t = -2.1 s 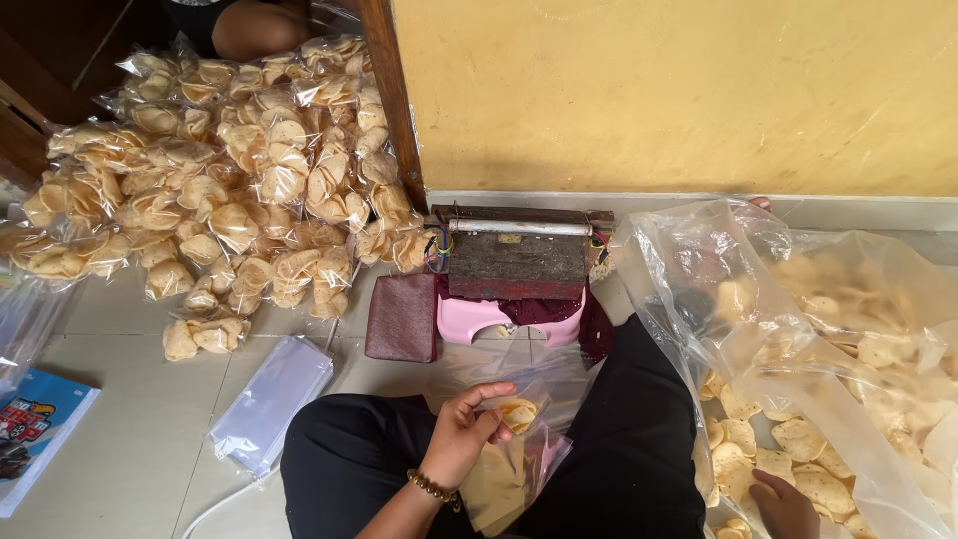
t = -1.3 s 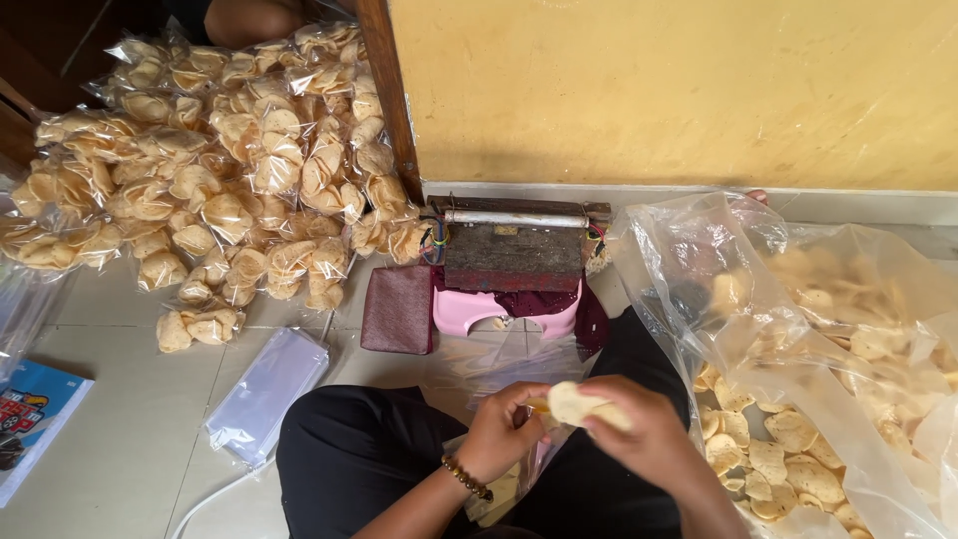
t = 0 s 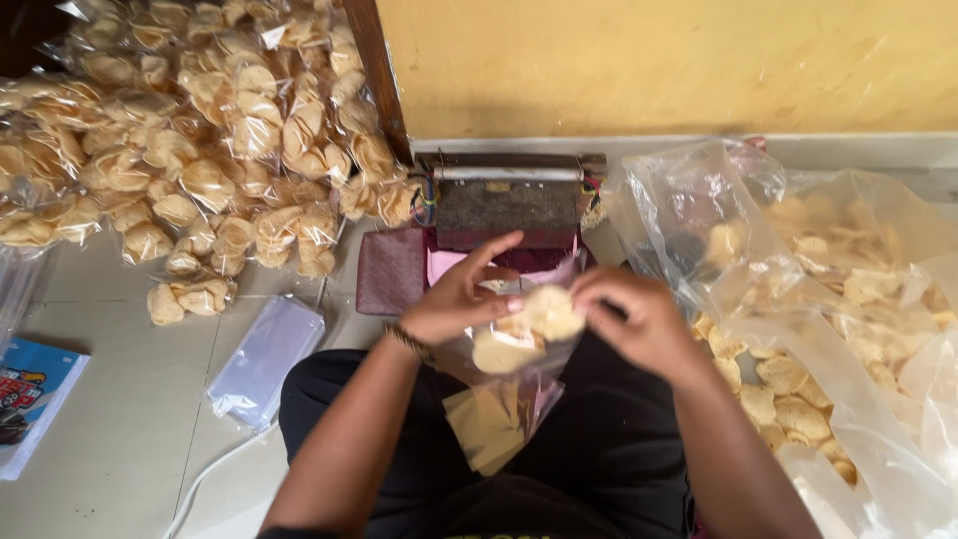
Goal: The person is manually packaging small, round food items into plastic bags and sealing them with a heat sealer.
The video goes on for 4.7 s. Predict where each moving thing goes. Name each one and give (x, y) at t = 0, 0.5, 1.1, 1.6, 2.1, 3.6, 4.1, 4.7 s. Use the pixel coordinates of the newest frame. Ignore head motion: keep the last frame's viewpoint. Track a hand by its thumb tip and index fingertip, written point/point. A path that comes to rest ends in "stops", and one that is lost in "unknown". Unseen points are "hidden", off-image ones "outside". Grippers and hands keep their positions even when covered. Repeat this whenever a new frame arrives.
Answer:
small clear plastic bag: (524, 332) (534, 314) (563, 272) (555, 290) (555, 296) (523, 260) (510, 246) (509, 249)
handful of round crackers: (551, 313) (551, 296) (568, 260) (559, 276) (557, 287) (527, 251) (513, 234) (512, 240)
left hand: (520, 301)/(518, 235) (537, 285)/(549, 271) (592, 302)/(552, 232) (533, 290)/(535, 244) (525, 266)/(543, 232) (491, 212)/(490, 213) (472, 192)/(473, 193) (472, 197)/(475, 196)
right hand: (579, 306)/(576, 309) (564, 254)/(564, 251) (608, 233)/(615, 240) (605, 221)/(615, 192) (596, 239)/(589, 243) (564, 205)/(564, 203) (547, 187)/(548, 192) (553, 197)/(553, 194)

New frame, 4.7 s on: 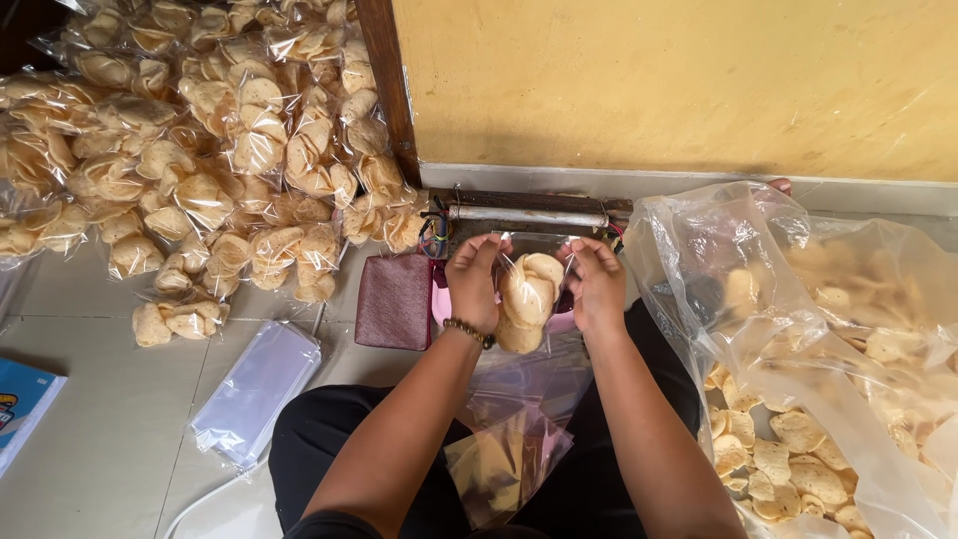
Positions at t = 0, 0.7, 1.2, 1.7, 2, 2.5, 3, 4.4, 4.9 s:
small clear plastic bag: (530, 293) (507, 384) (468, 440) hidden hidden hidden hidden hidden hidden
large clear sack of crackers: (816, 353) (816, 353) (816, 353) (816, 353) (816, 353) (883, 393) (835, 331) (838, 373) (838, 373)
handful of round crackers: (533, 284) (508, 384) (468, 428) hidden hidden hidden hidden hidden hidden
left hand: (495, 239)/(498, 238) (472, 334)/(466, 308) (436, 390)/(448, 380) (460, 466)/(445, 413) (519, 497)/(533, 449) (491, 512)/(494, 460) (477, 441)/(472, 437) (479, 447)/(497, 431) (460, 469)/(485, 445)
right hand: (578, 242)/(577, 239) (517, 432)/(518, 370) (477, 445)/(474, 420) (518, 337)/(498, 306) (753, 398)/(746, 387) (774, 337)/(813, 329) (732, 309)/(751, 305) unknown

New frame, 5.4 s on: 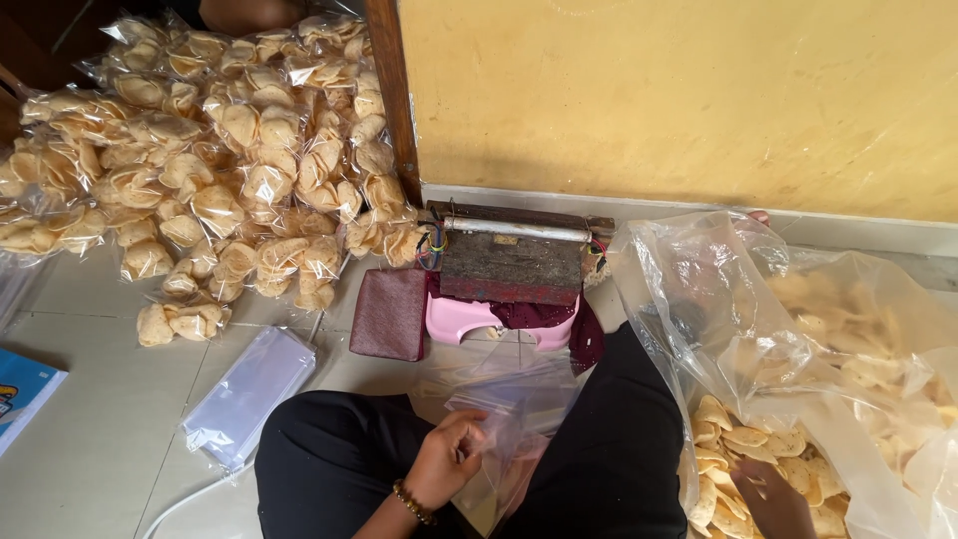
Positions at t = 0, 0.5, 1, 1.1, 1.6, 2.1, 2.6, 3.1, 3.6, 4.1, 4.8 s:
small clear plastic bag: (506, 446) (492, 451) (493, 453) (491, 457) (480, 439) (476, 448) (487, 436) (540, 462) (526, 465) (551, 477) (528, 446)
handful of round crackers: hidden hidden hidden hidden hidden hidden hidden (600, 470) (579, 462) (585, 439) (550, 446)
left hand: (476, 459)/(481, 442) (453, 455)/(480, 422) (465, 446)/(488, 419) (465, 447)/(485, 431) (453, 449)/(473, 441) (451, 436)/(459, 434) (443, 429)/(463, 416) (525, 454)/(549, 428) (519, 456)/(531, 442) (533, 476)/(552, 455) (527, 462)/(540, 408)
right hand: (727, 472)/(739, 457) (705, 482)/(736, 443) (713, 459)/(731, 427) (701, 456)/(729, 427) (710, 477)/(735, 449) (736, 497)/(757, 461) (740, 512)/(750, 482) (604, 475)/(595, 430) (571, 470)/(562, 432) (567, 441)/(583, 411) (558, 466)/(556, 438)

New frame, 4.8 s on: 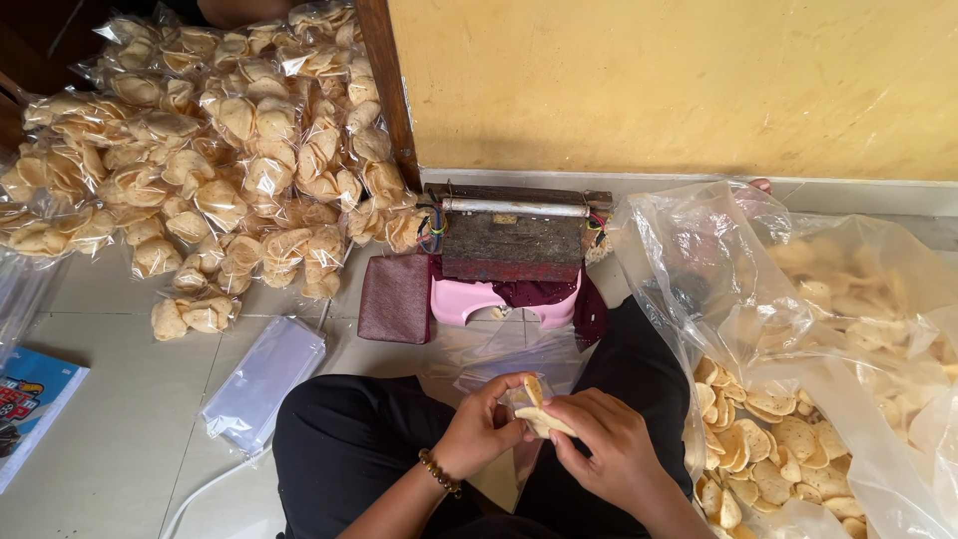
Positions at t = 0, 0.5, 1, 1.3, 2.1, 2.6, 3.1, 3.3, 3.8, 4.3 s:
small clear plastic bag: (524, 416) (521, 435) (508, 412) (516, 400) (539, 423) (526, 434) (527, 420) (530, 421) (547, 434) (525, 411)
handful of round crackers: (543, 415) (558, 446) (553, 449) (560, 438) (575, 409) (537, 422) (537, 425) (537, 426) (536, 428) (523, 424)
left hand: (524, 432)/(534, 379) (520, 456)/(538, 410) (530, 456)/(544, 426) (535, 455)/(546, 414) (534, 438)/(536, 423) (520, 436)/(529, 403) (529, 437)/(540, 395) (522, 434)/(538, 388) (525, 445)/(536, 399) (529, 449)/(523, 399)
right hand: (553, 433)/(549, 407) (565, 465)/(553, 438) (551, 457)/(539, 428) (561, 455)/(552, 434) (605, 402)/(604, 380) (553, 443)/(543, 409) (539, 439)/(531, 424) (532, 462)/(531, 427) (577, 435)/(565, 416) (710, 471)/(738, 446)

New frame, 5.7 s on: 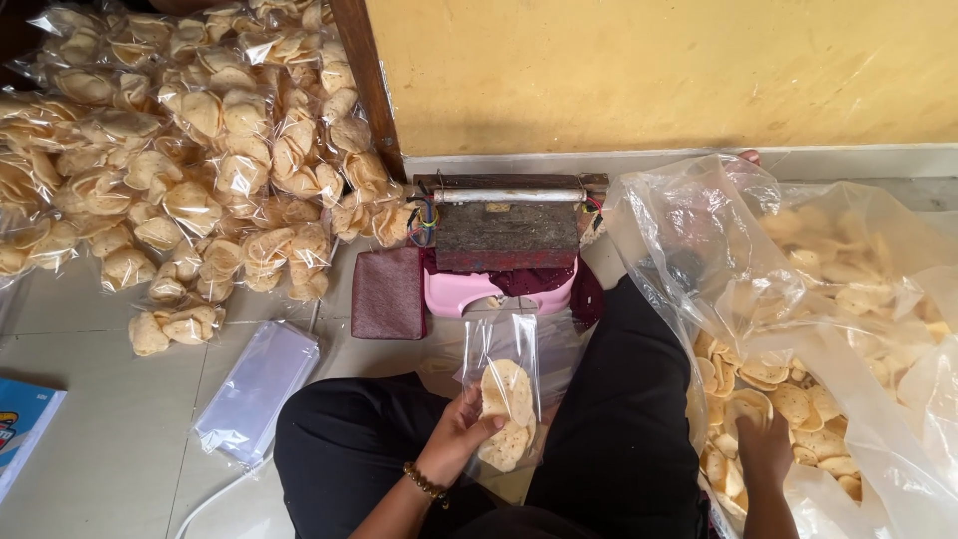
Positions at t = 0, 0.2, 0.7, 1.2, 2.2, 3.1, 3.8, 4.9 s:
small clear plastic bag: (503, 392) (502, 392) (515, 384) (554, 356) (579, 333) (566, 388) (541, 381) (511, 347)
handful of round crackers: (506, 415) (505, 414) (512, 402) (543, 363) (554, 353) (555, 421) (538, 419) (523, 393)
handful of round crackers: (747, 410) (746, 412) (758, 366) (641, 300) (590, 322) (569, 391) (541, 381) (511, 342)
left hand: (504, 423)/(505, 394) (504, 422)/(503, 391) (515, 419)/(511, 367) (539, 395)/(541, 337) (557, 386)/(556, 321) (560, 403)/(566, 379) (543, 412)/(543, 366) (518, 380)/(511, 332)
right hand: (744, 420)/(770, 414) (742, 426)/(769, 415) (753, 375)/(767, 356) (648, 321)/(659, 266) (721, 309)/(745, 255) (665, 358)/(665, 344) (699, 446)/(704, 422) (724, 432)/(756, 428)

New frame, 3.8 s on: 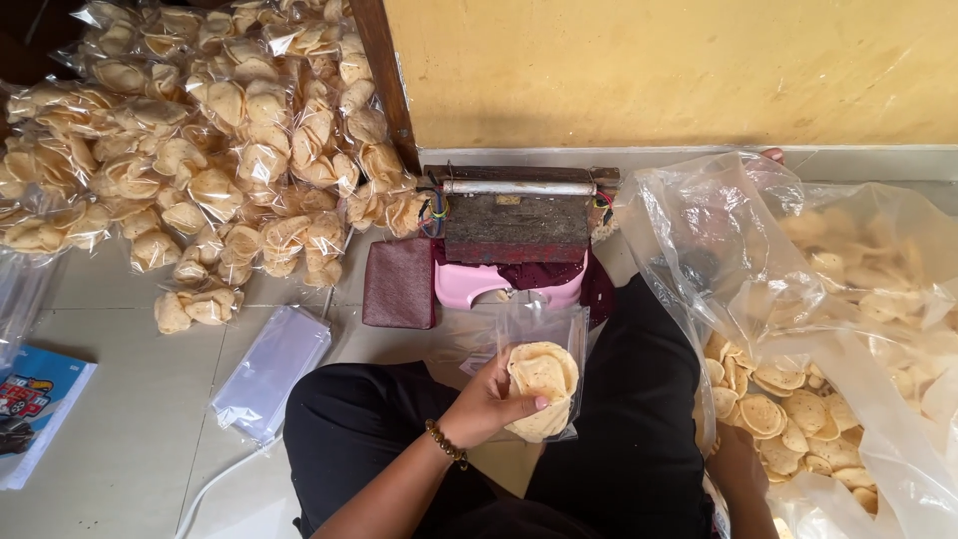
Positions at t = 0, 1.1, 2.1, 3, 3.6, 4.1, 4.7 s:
small clear plastic bag: (542, 374) (512, 339) (573, 409) (559, 443) (554, 434) (559, 368) (558, 310)
handful of round crackers: (537, 412) (523, 385) hidden hidden hidden hidden hidden
handful of round crackers: (542, 374) (513, 335) (565, 413) (558, 446) (551, 437) (558, 378) (557, 313)
single round cracker: hidden hidden (611, 384) (562, 417) hidden hidden hidden
left hand: (543, 406)/(545, 360) (518, 372)/(514, 325) (547, 446)/(570, 380) (568, 442)/(578, 413) (552, 399)/(560, 398) (529, 305)/(551, 309) (528, 265)/(526, 270)
right hand: (707, 446)/(714, 423) (733, 433)/(767, 430) (637, 412)/(607, 348) (581, 430)/(567, 419) (582, 416)/(577, 384) (588, 326)/(583, 326) (621, 261)/(623, 265)

